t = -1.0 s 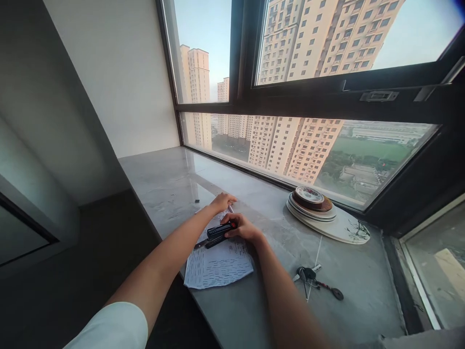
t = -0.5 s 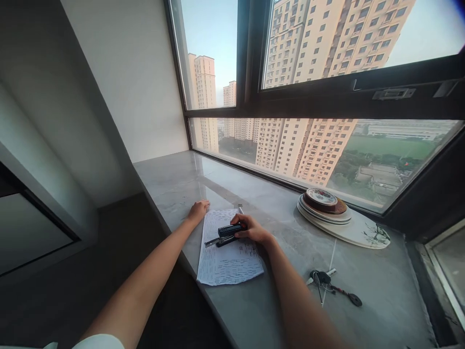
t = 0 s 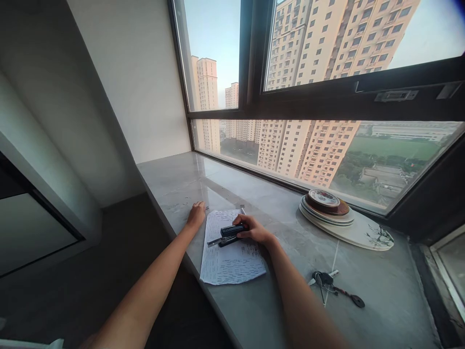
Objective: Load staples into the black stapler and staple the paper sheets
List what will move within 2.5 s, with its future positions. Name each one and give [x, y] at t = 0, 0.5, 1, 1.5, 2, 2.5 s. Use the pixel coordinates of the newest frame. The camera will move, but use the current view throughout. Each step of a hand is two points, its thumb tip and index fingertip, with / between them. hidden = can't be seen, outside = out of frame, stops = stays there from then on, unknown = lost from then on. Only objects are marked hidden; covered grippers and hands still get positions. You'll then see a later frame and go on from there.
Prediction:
black stapler: [232, 235] [231, 233] [236, 222] [235, 223] [236, 222] [239, 221]
small strip of staples: [206, 207] [210, 214] [216, 223] hidden hidden hidden
left hand: [204, 209]/[208, 206] [204, 210]/[209, 207] [214, 219]/[217, 217] [221, 226]/[223, 224] [221, 226]/[224, 223] [223, 229]/[223, 216]
right hand: [238, 237]/[237, 227] [238, 237]/[237, 226] [240, 225]/[241, 217] [239, 225]/[240, 217] [240, 223]/[241, 216] [243, 224]/[244, 216]

